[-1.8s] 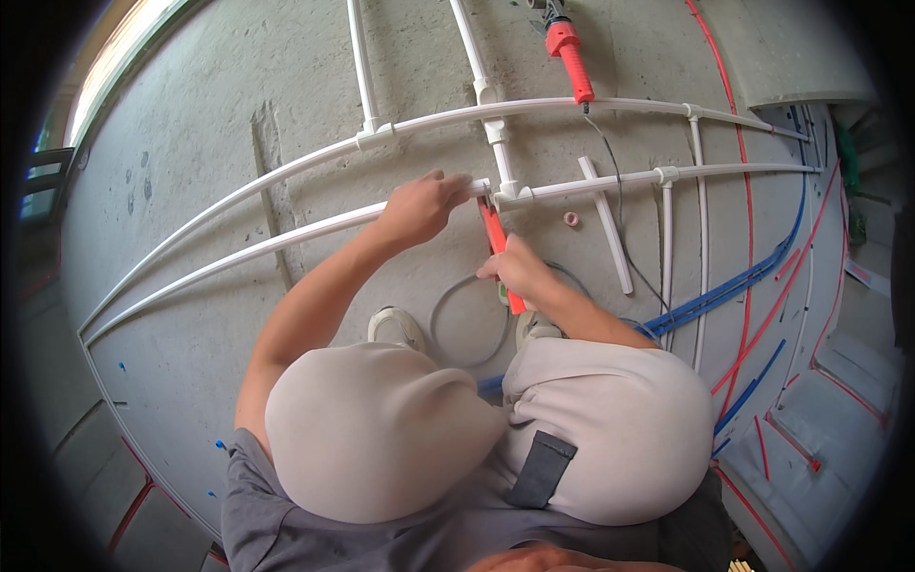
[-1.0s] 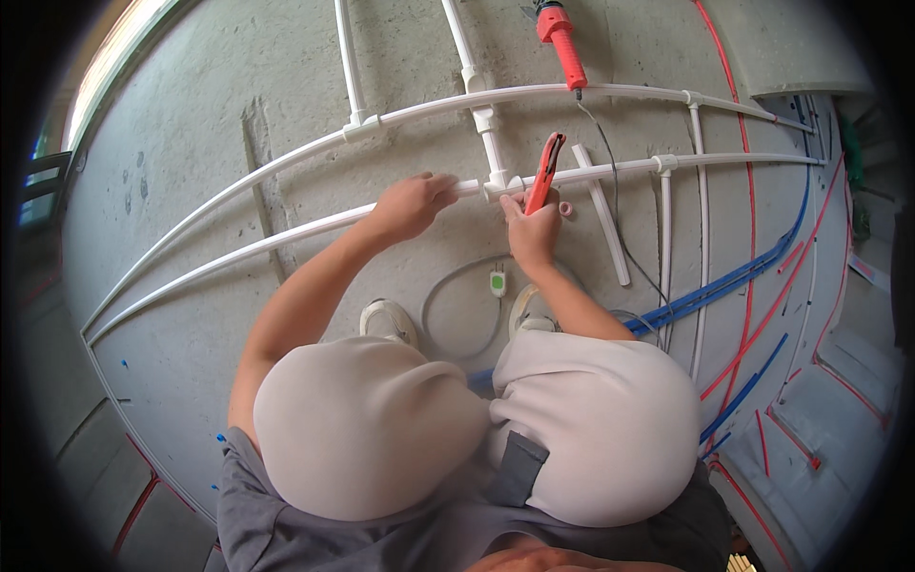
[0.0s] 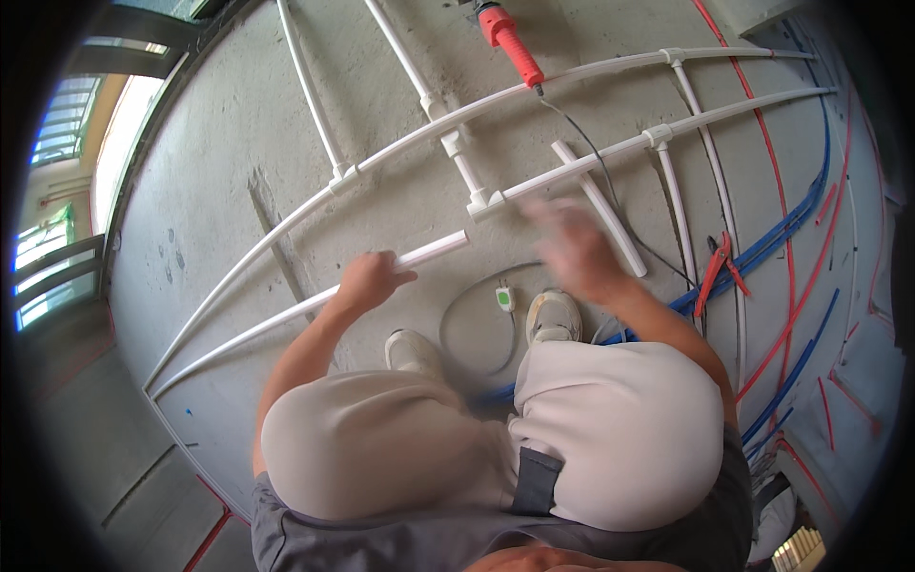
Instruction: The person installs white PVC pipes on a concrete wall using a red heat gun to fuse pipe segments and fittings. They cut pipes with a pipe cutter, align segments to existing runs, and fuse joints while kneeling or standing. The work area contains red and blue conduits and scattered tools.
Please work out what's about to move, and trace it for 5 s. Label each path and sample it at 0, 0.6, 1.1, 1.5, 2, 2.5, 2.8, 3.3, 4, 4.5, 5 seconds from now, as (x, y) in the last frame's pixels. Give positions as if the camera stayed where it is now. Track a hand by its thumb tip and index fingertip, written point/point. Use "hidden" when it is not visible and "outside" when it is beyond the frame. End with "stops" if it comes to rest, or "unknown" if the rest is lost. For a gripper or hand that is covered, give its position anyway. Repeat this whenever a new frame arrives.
red-handled pipe fusion welder: (495, 23) (495, 23) (543, 15) (699, 164) (604, 323) (523, 307) (498, 301) (472, 286) (475, 288) (478, 286) (463, 281)
long white pipe: (293, 312) (268, 320) (264, 315) (279, 315) (278, 318) (278, 318) (278, 318) (278, 318) (291, 310) stops
green and white plug with grey cord: (505, 299) (505, 299) (505, 299) (505, 299) (510, 295) (526, 307) (536, 313) (553, 325) stops
left hand: (413, 278)/(390, 274) (370, 290)/(358, 284) (298, 351)/(285, 335) (390, 285)/(388, 263) (495, 306)/(507, 275) (442, 342)/(453, 337) (333, 320)/(330, 315) (418, 313)/(410, 310) (399, 277)/(390, 254) (407, 277)/(397, 264) (504, 311)/(498, 299)
right hand: (555, 246)/(549, 208) (529, 83)/(542, 74) (545, 68)/(549, 66) (689, 195)/(705, 174) (606, 353)/(626, 330) (530, 348)/(554, 318) (501, 340)/(518, 307) (476, 326)/(491, 301) (478, 332)/(498, 311) (480, 328)/(497, 308) (491, 342)/(487, 305)

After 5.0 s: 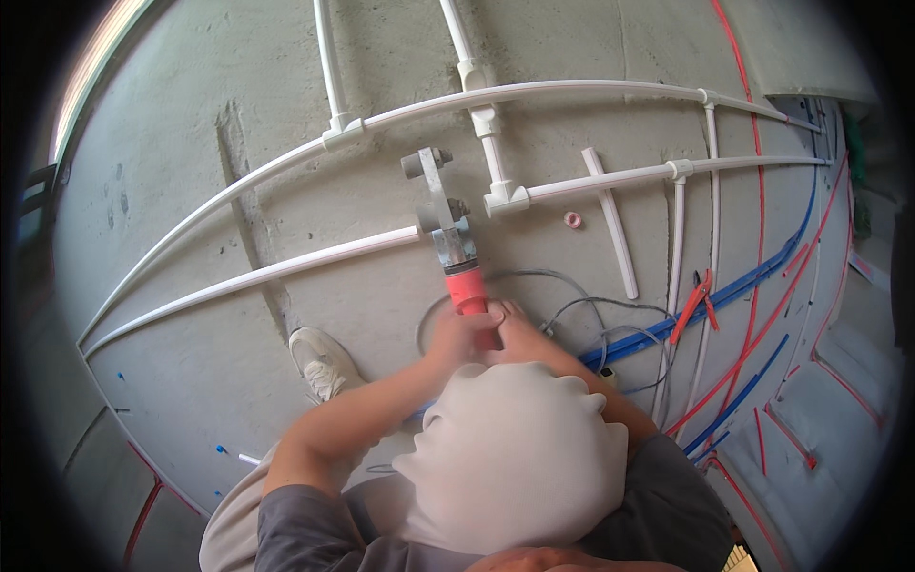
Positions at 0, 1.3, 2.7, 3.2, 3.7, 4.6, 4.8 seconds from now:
red-handled pipe fusion welder: (463, 279) (453, 282) (480, 288) (482, 288) (459, 273) (475, 200) (471, 200)
short white pipe offcut: (612, 222) (612, 222) (612, 222) (612, 222) (612, 222) (615, 210) (632, 206)
left hand: (496, 315)/(488, 299) (489, 324)/(484, 308) (507, 335)/(503, 318) (508, 332)/(505, 320) (487, 300)/(479, 270) (501, 235)/(495, 208) (499, 234)/(491, 201)
right hand: (477, 347)/(476, 306) (521, 267)/(521, 252) (532, 203)/(523, 183) (536, 200)/(525, 191) (592, 199)/(614, 169) (607, 211)/(620, 202) (621, 206)/(634, 200)

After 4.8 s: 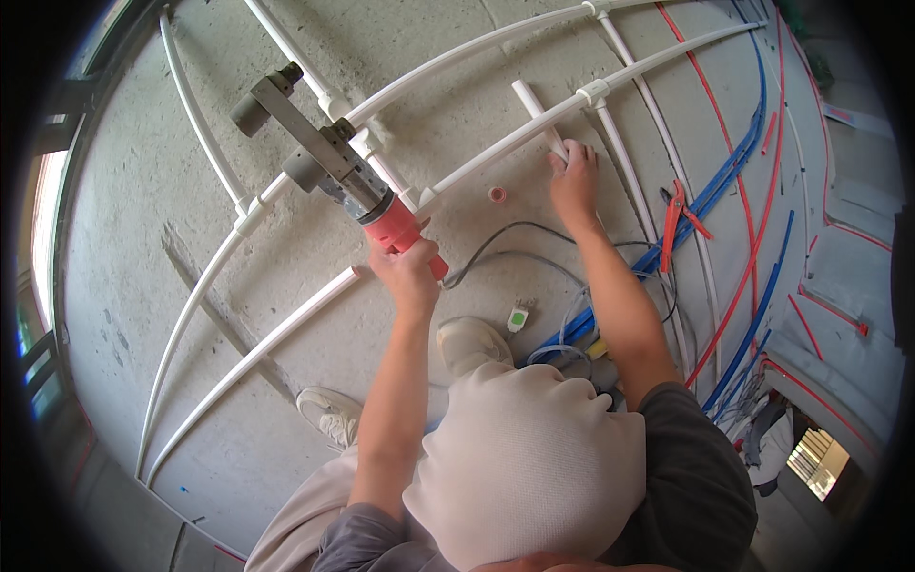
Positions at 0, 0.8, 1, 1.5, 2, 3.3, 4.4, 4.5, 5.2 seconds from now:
red-handled pipe fusion welder: (386, 222) (377, 224) (378, 221) (368, 226) (367, 226) (361, 230) (357, 229) stops
short white pipe offcut: (560, 152) (587, 127) (587, 125) (584, 123) (585, 122) (587, 129) (493, 175) (491, 175) (503, 180)
left hand: (425, 242)/(406, 214) (423, 250)/(415, 227) (423, 248)/(411, 218) (419, 252)/(406, 223) (420, 249)/(399, 209) (413, 256)/(402, 238) (411, 258)/(403, 241) (411, 257)/(402, 241) (405, 254)/(397, 231)
right hand: (552, 156)/(563, 144) (577, 130)/(586, 120) (579, 128)/(588, 118) (578, 129)/(586, 123) (582, 126)/(591, 116) (581, 141)/(598, 129) (501, 192)/(493, 178) (501, 189)/(494, 175) (518, 192)/(510, 178)

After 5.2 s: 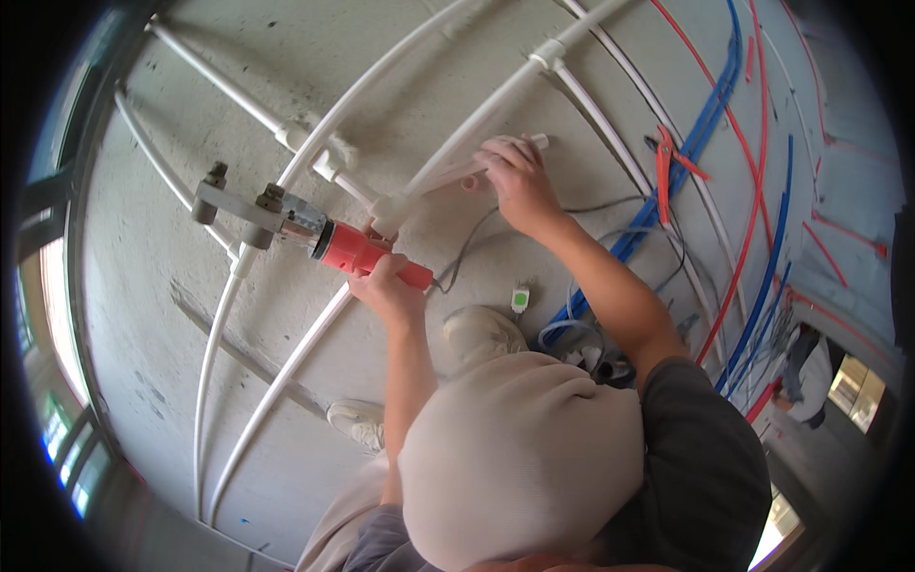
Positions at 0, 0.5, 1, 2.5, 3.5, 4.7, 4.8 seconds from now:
white pipe run with tee fittings: (512, 89) (496, 84) (494, 76) (509, 82) (511, 90) stops
small white pipe fitting: hidden (584, 355) (584, 355) hidden (461, 190) (486, 145) (487, 144)
left hand: (393, 260)/(381, 240) (384, 257)/(372, 237) (378, 257)/(350, 223) (390, 260)/(359, 224) (394, 265)/(386, 251) stops
right hand: (494, 174)/(482, 161) (643, 252)/(643, 250) (615, 332)/(618, 334) (592, 355)/(602, 349) (463, 197)/(467, 168) (474, 144)/(489, 124) (475, 143)/(491, 122)

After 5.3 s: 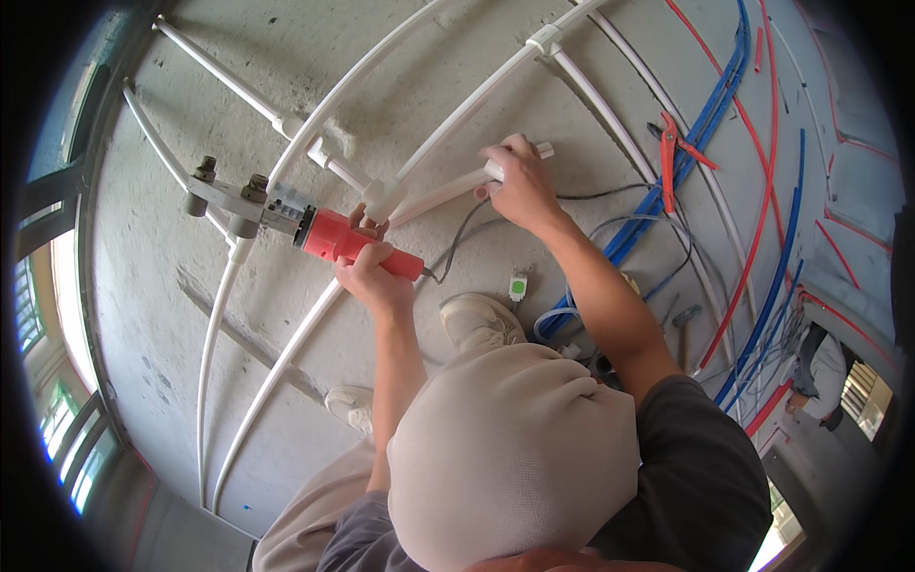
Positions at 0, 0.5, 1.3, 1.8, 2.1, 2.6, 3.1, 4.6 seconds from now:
red pipe cutter: (669, 154) (669, 154) (670, 149) (607, 133) (566, 116) (459, 223) (426, 178) (386, 155)
short white pipe offcut: (472, 180) (453, 155) (457, 157) (457, 157) (457, 157) (457, 157) (457, 157) (502, 93)
small white pipe fitting: (495, 170) (499, 142) (600, 202) stops
right hand: (493, 176)/(489, 154) (489, 151)/(495, 131) (659, 167)/(682, 162) (608, 169)/(618, 155) (570, 150)/(579, 135) (496, 271)/(492, 247) (445, 228)/(441, 183) (548, 134)/(556, 118)

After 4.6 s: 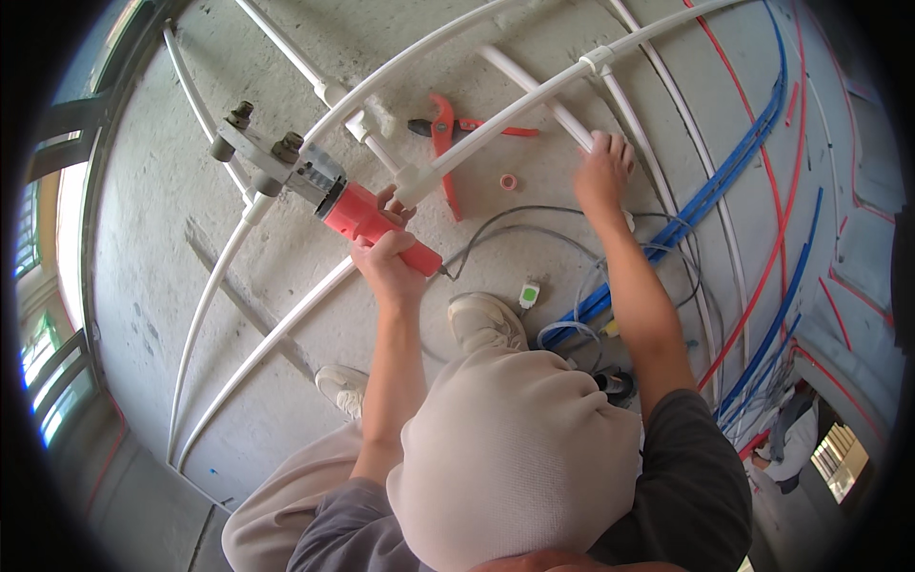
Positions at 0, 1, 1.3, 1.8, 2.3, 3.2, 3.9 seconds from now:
red-handled pipe fusion welder: (343, 206) (374, 248) (467, 209) (508, 262) (506, 231) (462, 284) (453, 278)
long white pipe: (257, 357) (257, 357) (257, 357) (255, 350) (228, 396) (259, 352) (263, 350)
short white pipe offcut: (548, 103) (478, 137) stops
left hand: (403, 239)/(398, 223) (420, 259)/(404, 240) (500, 278)/(486, 259) (378, 277)/(358, 251) (411, 278)/(403, 275) (354, 290)/(346, 273) (398, 299)/(396, 274)
right hand: (582, 151)/(593, 137) (442, 250)/(435, 200) (465, 250)/(458, 234) (495, 291)/(503, 272) (503, 264)/(504, 243) (458, 313)/(462, 292) (446, 313)/(457, 288)

